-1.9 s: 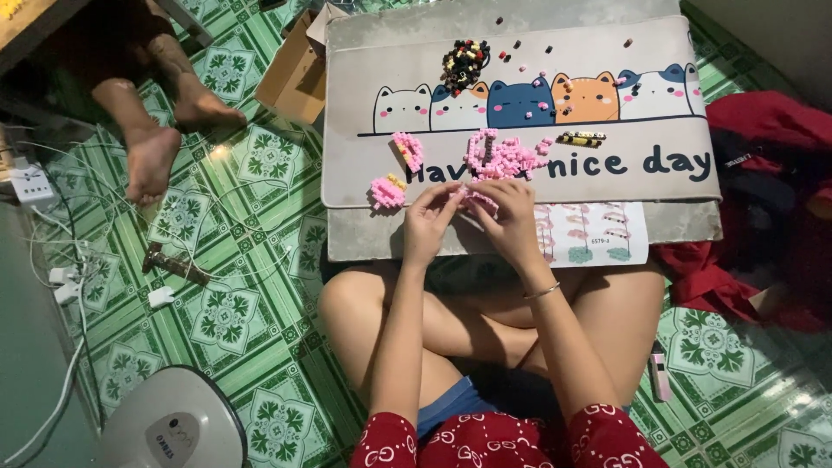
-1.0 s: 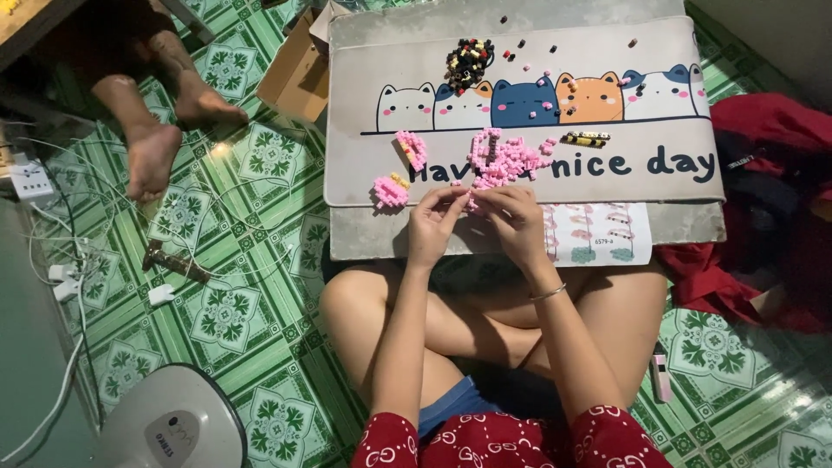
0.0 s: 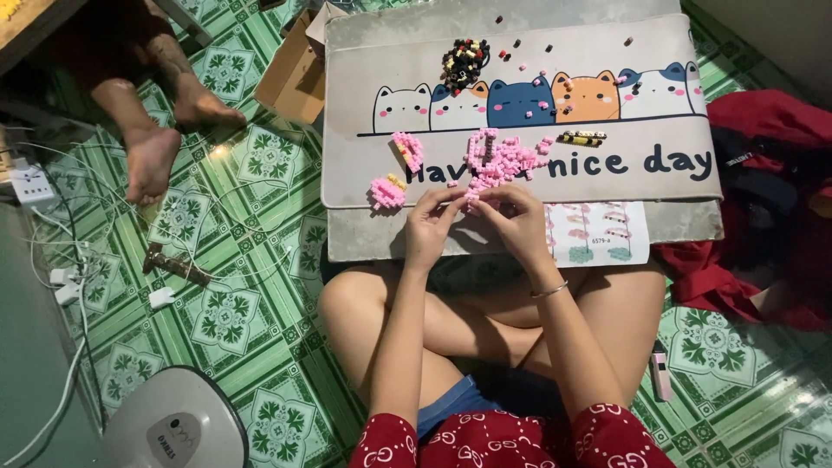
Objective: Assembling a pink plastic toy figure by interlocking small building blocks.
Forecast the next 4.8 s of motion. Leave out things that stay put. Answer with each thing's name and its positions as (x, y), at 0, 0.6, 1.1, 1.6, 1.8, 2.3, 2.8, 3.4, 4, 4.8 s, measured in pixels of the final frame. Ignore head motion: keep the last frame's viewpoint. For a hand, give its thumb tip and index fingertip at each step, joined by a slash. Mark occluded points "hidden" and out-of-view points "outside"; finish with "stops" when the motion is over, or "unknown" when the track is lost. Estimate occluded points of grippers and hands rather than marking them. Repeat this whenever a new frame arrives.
left hand: (465, 201)/(466, 191) (461, 199)/(461, 185) (463, 197)/(459, 184) (466, 200)/(463, 189) (466, 202)/(463, 191) (466, 199)/(466, 173) (493, 217)/(472, 186) (463, 205)/(453, 177) (468, 201)/(464, 188) (470, 202)/(465, 186)
right hand: (471, 203)/(475, 195) (471, 202)/(470, 188) (471, 203)/(472, 181) (475, 203)/(473, 194) (473, 205)/(472, 194) (493, 195)/(496, 158) (510, 184)/(509, 166) (467, 200)/(468, 179) (457, 214)/(468, 182) (463, 211)/(469, 189)

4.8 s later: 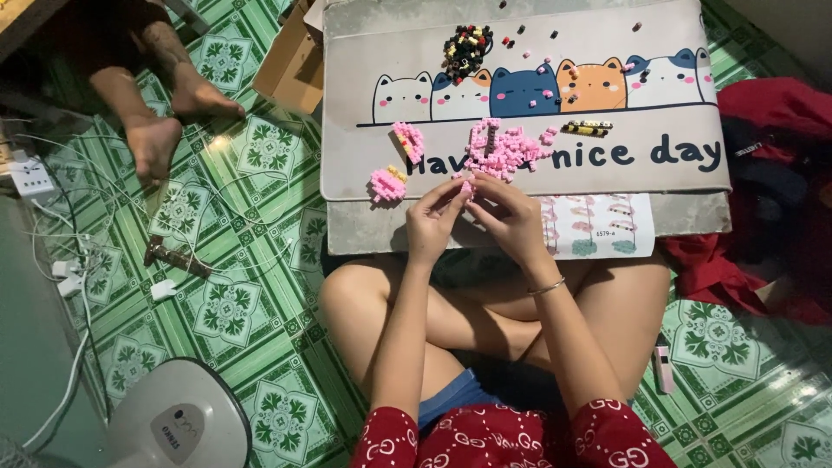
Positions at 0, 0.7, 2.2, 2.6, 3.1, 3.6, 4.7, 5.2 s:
left hand: (471, 194)/(466, 178) (442, 181)/(438, 165) (468, 195)/(467, 186) (468, 196)/(468, 186) (466, 195)/(467, 186) (468, 196)/(467, 189) (475, 204)/(465, 183) (474, 202)/(469, 185)
right hand: (465, 204)/(470, 181) (480, 189)/(499, 165) (482, 186)/(476, 179) (482, 187)/(478, 179) (480, 188)/(477, 181) (480, 188)/(477, 180) (478, 193)/(474, 189) (476, 193)/(474, 187)

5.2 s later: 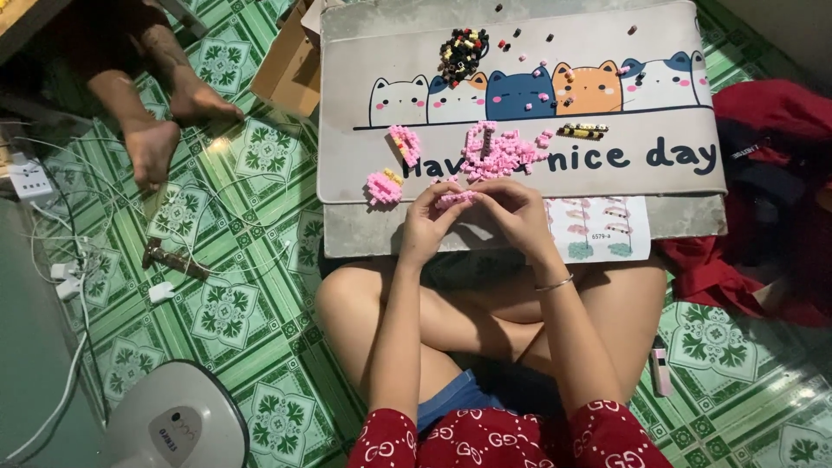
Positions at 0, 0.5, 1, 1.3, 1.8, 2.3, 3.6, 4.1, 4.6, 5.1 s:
left hand: (470, 205)/(465, 187) (464, 202)/(459, 186) (468, 198)/(464, 181) (470, 205)/(470, 187) (462, 194)/(460, 177) (465, 196)/(463, 179) (462, 194)/(460, 184) (461, 194)/(462, 187) (458, 192)/(459, 184) (469, 197)/(466, 187)
right hand: (472, 196)/(469, 190) (478, 185)/(479, 177) (472, 192)/(467, 185) (477, 184)/(478, 175) (470, 195)/(468, 189) (473, 193)/(469, 190) (469, 191)/(465, 181) (468, 197)/(466, 194) (482, 180)/(481, 169) (470, 193)/(469, 183)

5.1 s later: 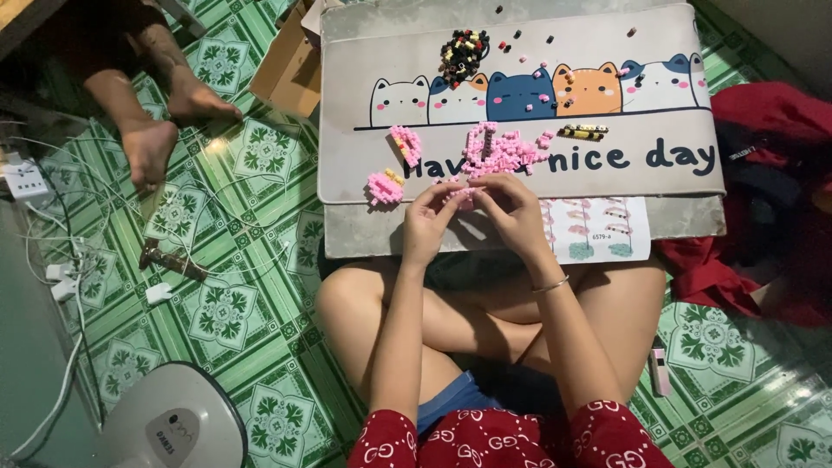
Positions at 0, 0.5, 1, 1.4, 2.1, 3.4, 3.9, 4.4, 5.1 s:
pile of loose pink blocks: (512, 152) (512, 152) (512, 152) (512, 152) (512, 152) (497, 155) (483, 138) (499, 137) (499, 137)
pink block ring with brown strip: (481, 140) (481, 140) (481, 140) (481, 140) (481, 140) (481, 140) (459, 133) stops
right hand: (472, 193)/(471, 183) (475, 192)/(473, 188) (467, 200)/(472, 194) (469, 199)/(473, 189) (504, 177)/(500, 156) (470, 192)/(477, 125) (464, 157)/(463, 100) (472, 188)/(464, 176) (478, 187)/(476, 180)

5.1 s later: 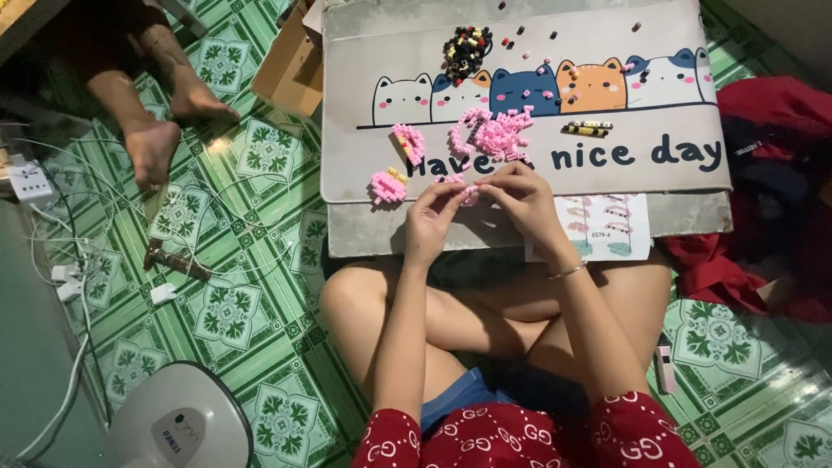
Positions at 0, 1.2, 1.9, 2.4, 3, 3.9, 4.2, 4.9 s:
small pink block assembly: (469, 194) (471, 195) (469, 193) (472, 193) (469, 195) (455, 192) (464, 186) (449, 201)
left hand: (469, 195)/(469, 185) (471, 195)/(470, 185) (469, 194)/(469, 181) (468, 196)/(470, 187) (471, 196)/(471, 183) (443, 189)/(443, 176) (455, 192)/(462, 181) (469, 190)/(467, 185)

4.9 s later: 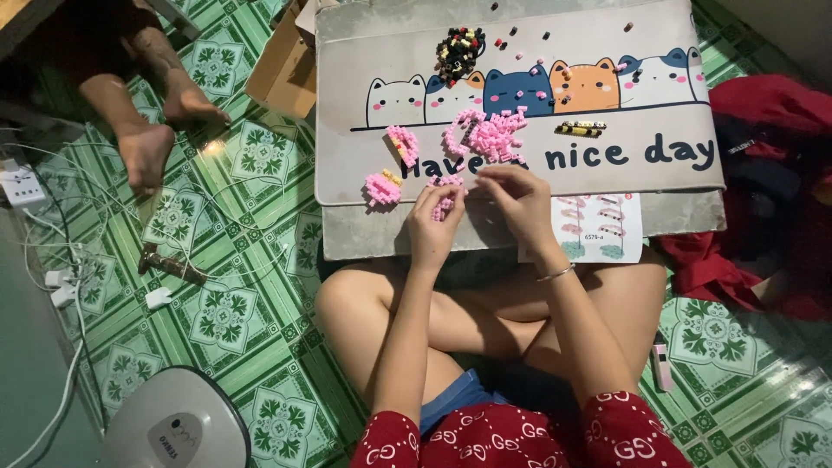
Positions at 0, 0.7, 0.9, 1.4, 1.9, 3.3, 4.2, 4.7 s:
small pink block assembly: (443, 203) (454, 189) (454, 184) (454, 182) (457, 185) stops
left hand: (464, 192)/(461, 187) (450, 200)/(449, 160) (453, 197)/(447, 160) (462, 195)/(464, 185) stops
right hand: (481, 180)/(478, 170) (461, 198)/(465, 167) (464, 196)/(460, 182) (469, 195)/(465, 187) (469, 194)/(467, 188) (468, 196)/(470, 190) (467, 197)/(468, 184) (475, 183)/(473, 167)

